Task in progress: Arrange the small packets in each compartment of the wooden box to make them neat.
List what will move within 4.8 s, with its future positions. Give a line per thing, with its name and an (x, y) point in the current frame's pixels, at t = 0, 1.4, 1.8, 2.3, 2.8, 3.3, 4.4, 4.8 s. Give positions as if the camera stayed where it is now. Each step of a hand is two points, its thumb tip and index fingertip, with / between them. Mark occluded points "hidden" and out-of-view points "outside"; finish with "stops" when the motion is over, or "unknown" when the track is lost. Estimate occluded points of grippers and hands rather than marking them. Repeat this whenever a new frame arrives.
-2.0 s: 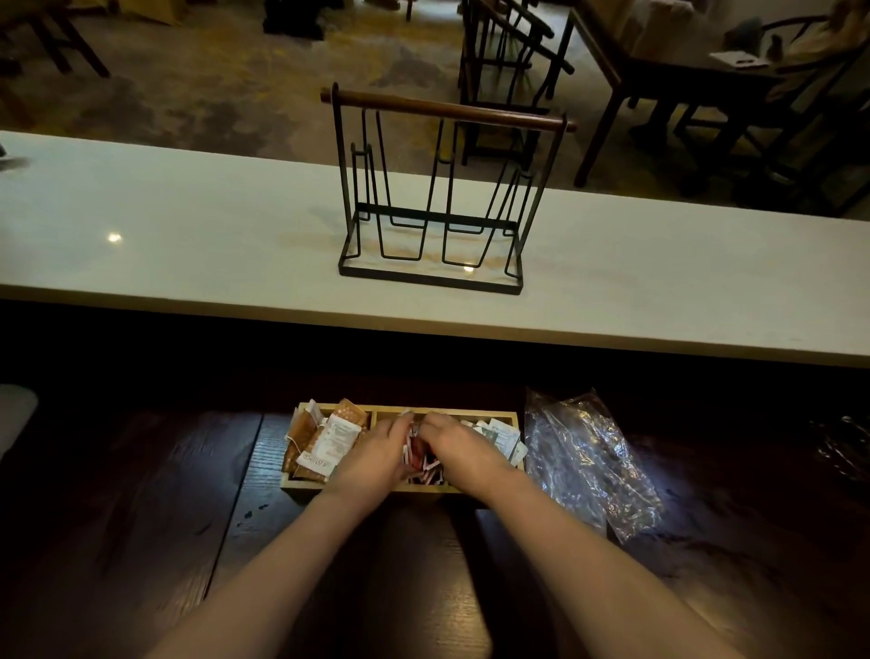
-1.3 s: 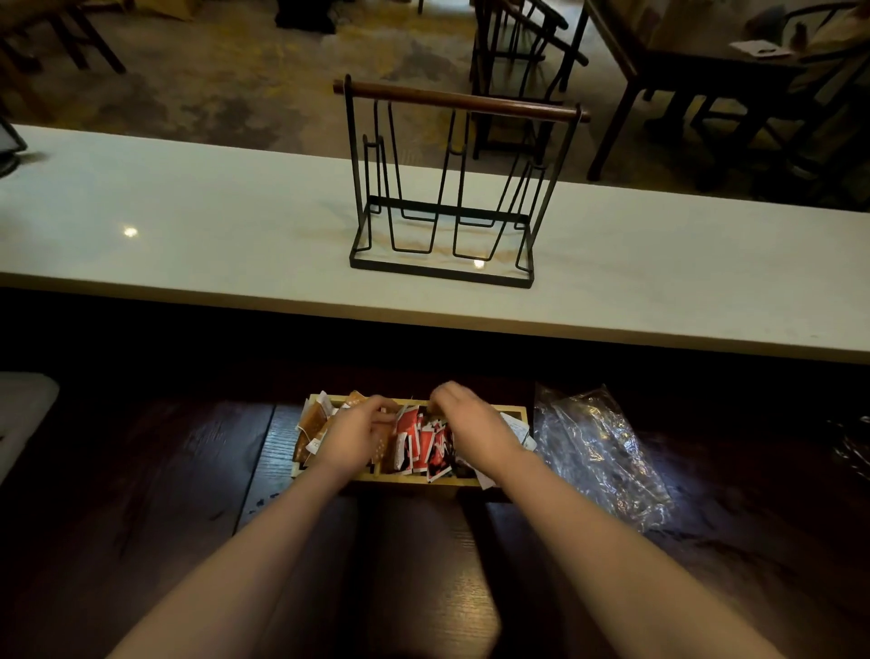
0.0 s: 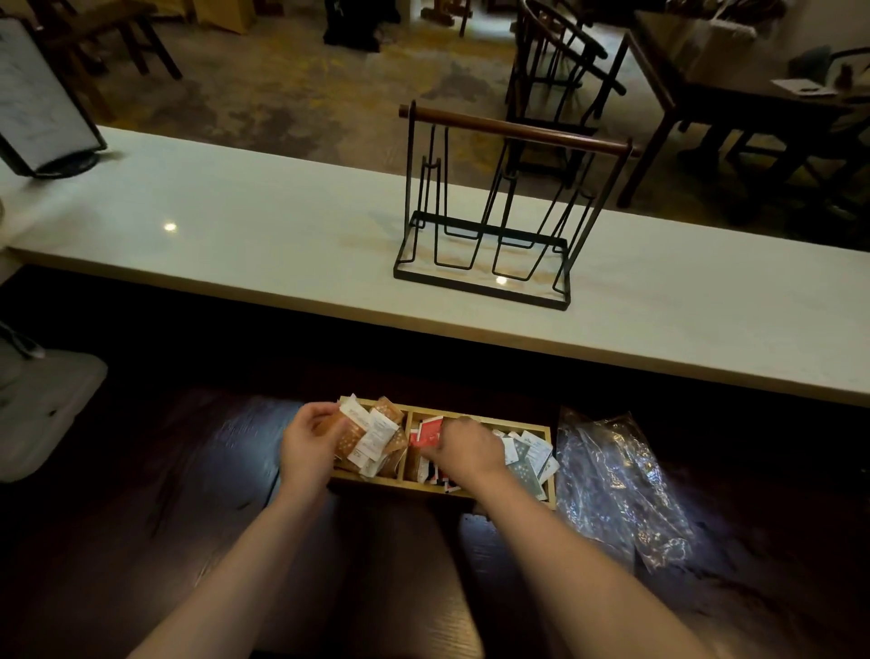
brown and white packets: (368, 436) (390, 431) (397, 428) (393, 430) (379, 432) (393, 442) (385, 429) (385, 427)
red and white packets: (430, 443) (432, 466) (441, 451) (422, 460) (447, 442) stops
left hand: (347, 419)/(343, 408) (403, 452)/(384, 403) (386, 449)/(393, 405) (377, 462)/(373, 433) (374, 430)/(371, 411) (375, 444)/(376, 426) (393, 474)/(399, 434) (388, 463)/(407, 426)
right hand: (421, 442)/(445, 439) (398, 424)/(404, 417) (455, 416)/(460, 414) (425, 419)/(414, 401) (393, 432)/(384, 410) (417, 462)/(412, 443) (485, 455)/(481, 428) (500, 448)/(493, 428)

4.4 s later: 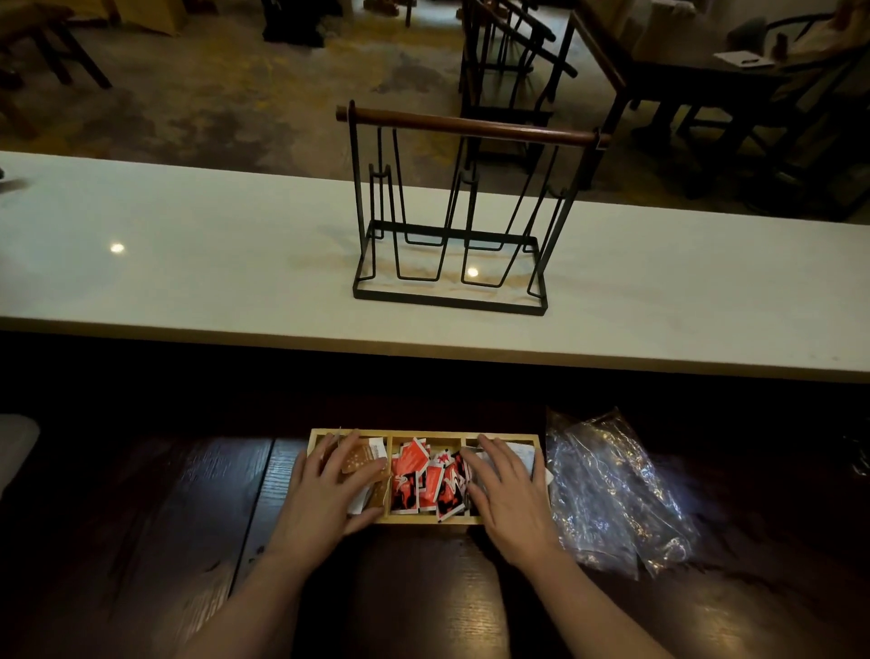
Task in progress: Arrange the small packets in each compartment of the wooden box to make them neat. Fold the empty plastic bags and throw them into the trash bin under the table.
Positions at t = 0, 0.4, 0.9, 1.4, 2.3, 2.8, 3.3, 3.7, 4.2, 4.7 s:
clear plastic bags: (617, 492) (617, 492) (617, 492) (617, 492) (617, 492) (617, 492) (596, 499) (587, 507) (570, 526) (520, 575)
brown and white packets: (363, 462) (363, 460) (365, 459) (370, 460) (349, 473) (337, 480) stops
red and white packets: (428, 477) (428, 477) (428, 477) (428, 477) (428, 477) (419, 455) (418, 457) (438, 471) (440, 483) hidden
left hand: (376, 511)/(378, 464) (369, 499)/(386, 455) (367, 488)/(373, 472) (381, 481)/(373, 466) (425, 483)/(408, 434) (458, 497)/(459, 475) (466, 507)/(455, 478) (474, 493)/(471, 452) (471, 536)/(475, 515) (450, 493)/(478, 493)
right hand: (473, 478)/(466, 447) (488, 469)/(479, 446) (472, 490)/(476, 442) (486, 479)/(492, 439) (485, 488)/(483, 456) (647, 493)/(666, 475) (603, 490)/(638, 494) (587, 494)/(600, 506) (589, 497)/(580, 473) (560, 483)/(535, 503)

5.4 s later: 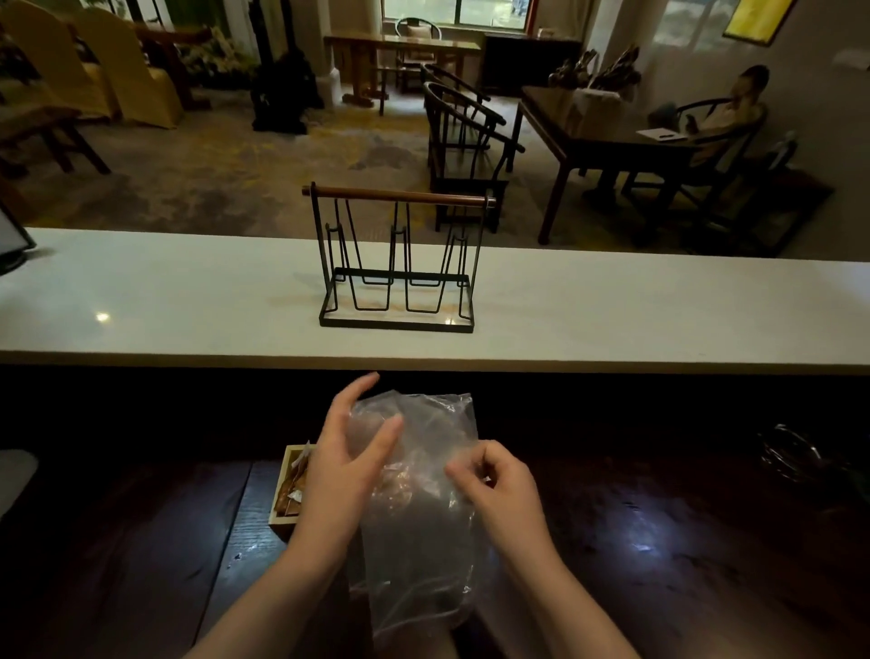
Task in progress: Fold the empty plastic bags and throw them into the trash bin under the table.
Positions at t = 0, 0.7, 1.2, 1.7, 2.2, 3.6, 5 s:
clear plastic bags: (415, 503) (443, 504) (456, 487) (437, 479) (443, 508) (440, 460) outside
left hand: (400, 422)/(382, 376) (383, 412)/(395, 422) (431, 426)/(419, 408) (404, 449)/(405, 457) (364, 443)/(404, 447) (423, 531)/(428, 507) (618, 609)/(628, 586)
right hand: (444, 467)/(459, 479) (486, 405)/(470, 434) (497, 406)/(484, 417) (449, 477)/(446, 462) (509, 495)/(497, 508) (418, 519)/(418, 512) outside

